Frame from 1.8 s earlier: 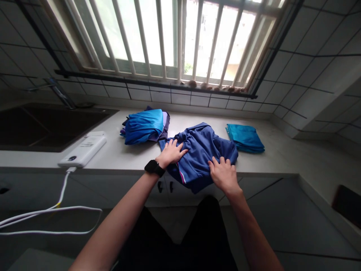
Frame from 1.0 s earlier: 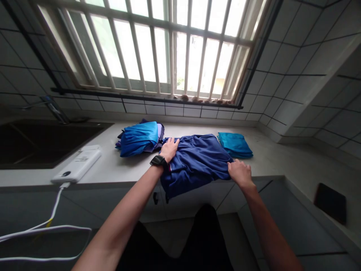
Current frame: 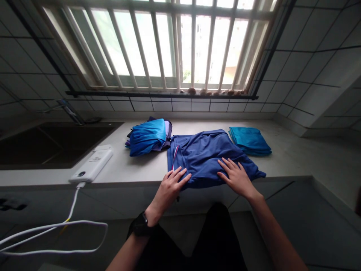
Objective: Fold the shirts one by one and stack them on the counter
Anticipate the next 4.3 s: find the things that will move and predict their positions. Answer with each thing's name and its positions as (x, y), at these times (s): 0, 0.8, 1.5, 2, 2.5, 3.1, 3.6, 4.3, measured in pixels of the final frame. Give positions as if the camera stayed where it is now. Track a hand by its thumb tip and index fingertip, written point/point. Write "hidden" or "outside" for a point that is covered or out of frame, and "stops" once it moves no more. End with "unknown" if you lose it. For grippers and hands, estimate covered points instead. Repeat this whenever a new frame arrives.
navy blue shirt with striped trim: (204, 157) (204, 160) (205, 165) (200, 165) (198, 163) (197, 159) (198, 157) (206, 167)
left hand: (180, 184)/(192, 176) (177, 181)/(182, 173) (186, 173)/(186, 162) (186, 178)/(181, 174) (179, 187)/(186, 169) (186, 176)/(189, 164) (189, 183)/(189, 165) (173, 173)/(180, 165)
right hand: (219, 172)/(217, 161) (228, 183)/(222, 170) (219, 150)/(223, 144) (207, 144)/(203, 138) (199, 142)/(196, 135) (203, 138)/(199, 135) (218, 197)/(211, 176) (238, 174)/(225, 164)

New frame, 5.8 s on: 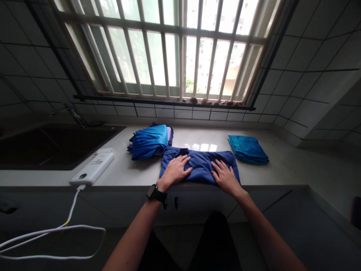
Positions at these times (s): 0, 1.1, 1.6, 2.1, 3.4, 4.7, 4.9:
navy blue shirt with striped trim: (201, 166) (196, 172) (194, 175) (197, 158) (197, 156) (149, 136) (148, 136)
left hand: (191, 168)/(190, 157) (178, 202)/(189, 175) (172, 190)/(183, 181) (192, 139)/(194, 135) (197, 156)/(198, 148) (152, 148)/(139, 140) (153, 146)/(140, 140)
right hand: (211, 172)/(209, 163) (207, 152)/(206, 149) (203, 210)/(196, 186) (212, 154)/(211, 153) (199, 156)/(202, 149) (146, 141)/(143, 137) (150, 133)/(147, 134)

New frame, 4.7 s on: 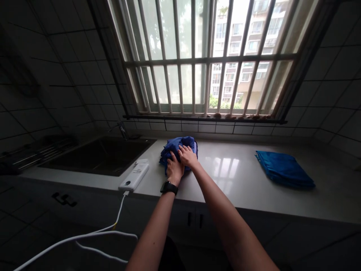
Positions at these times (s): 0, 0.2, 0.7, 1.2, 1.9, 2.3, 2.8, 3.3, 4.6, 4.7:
turquoise marathon T-shirt: (283, 168) (283, 168) (283, 168) (283, 168) (283, 168) (280, 163) (272, 155) (226, 171) (232, 168) (232, 168)
left hand: (181, 160)/(170, 153) (182, 159)/(171, 153) (180, 160)/(173, 154) (212, 162)/(212, 162) (208, 163)/(207, 162) stops
right hand: (176, 154)/(173, 150) (180, 147)/(177, 148) (216, 157)/(216, 162) (215, 157)/(215, 162) (232, 155)/(232, 152) (268, 164)/(272, 168) (273, 124)/(276, 138) (221, 147)/(224, 156) (223, 169)/(219, 166) (223, 170)/(219, 169)

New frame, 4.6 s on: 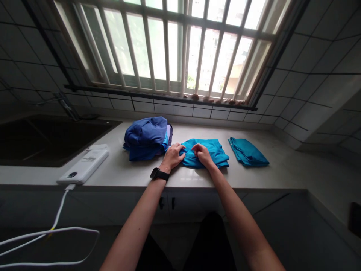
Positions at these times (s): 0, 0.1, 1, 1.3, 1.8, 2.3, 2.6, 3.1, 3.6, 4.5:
left hand: (185, 154)/(186, 151) (184, 153)/(186, 150) (185, 155)/(187, 147) (187, 156)/(186, 147) (187, 155)/(186, 147) (181, 145)/(184, 156) (184, 148)/(187, 149) (186, 153)/(188, 149) stops

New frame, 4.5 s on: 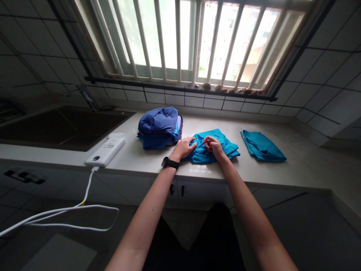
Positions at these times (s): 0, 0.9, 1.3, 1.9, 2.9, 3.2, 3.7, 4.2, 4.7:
turquoise marathon T-shirt: (212, 147) (212, 147) (206, 156) (203, 167) (202, 165) (202, 164) (202, 167) (201, 177) (202, 196)
left hand: (196, 144)/(197, 140) (197, 148)/(197, 141) (196, 161)/(193, 162) (187, 184)/(195, 169) (194, 190)/(202, 172) (188, 189)/(202, 169) (194, 178)/(200, 174) (194, 182)/(196, 185) (196, 207)/(192, 221)
right hand: (208, 147)/(205, 144) (208, 146)/(206, 143) (215, 146)/(211, 138) (216, 146)/(212, 137) (217, 145)/(214, 138) (217, 145)/(213, 137) (215, 143)/(212, 137) (226, 174)/(225, 174) (218, 184)/(216, 183)

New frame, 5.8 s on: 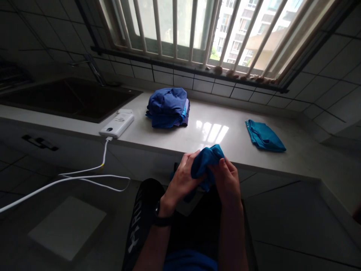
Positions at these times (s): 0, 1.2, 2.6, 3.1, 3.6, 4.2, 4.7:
turquoise marathon T-shirt: (205, 165) (209, 135) (219, 162) (218, 153) (214, 145) (205, 148) (205, 151)
left hand: (203, 173)/(201, 153) (178, 103)/(178, 106) (202, 125)/(203, 129) (185, 140)/(183, 145) (207, 121)/(213, 104) (181, 121)/(181, 120) (199, 118)/(198, 108)
right hand: (220, 157)/(214, 153) (264, 90)/(256, 83) (203, 150)/(203, 137) (256, 110)/(254, 121) unknown

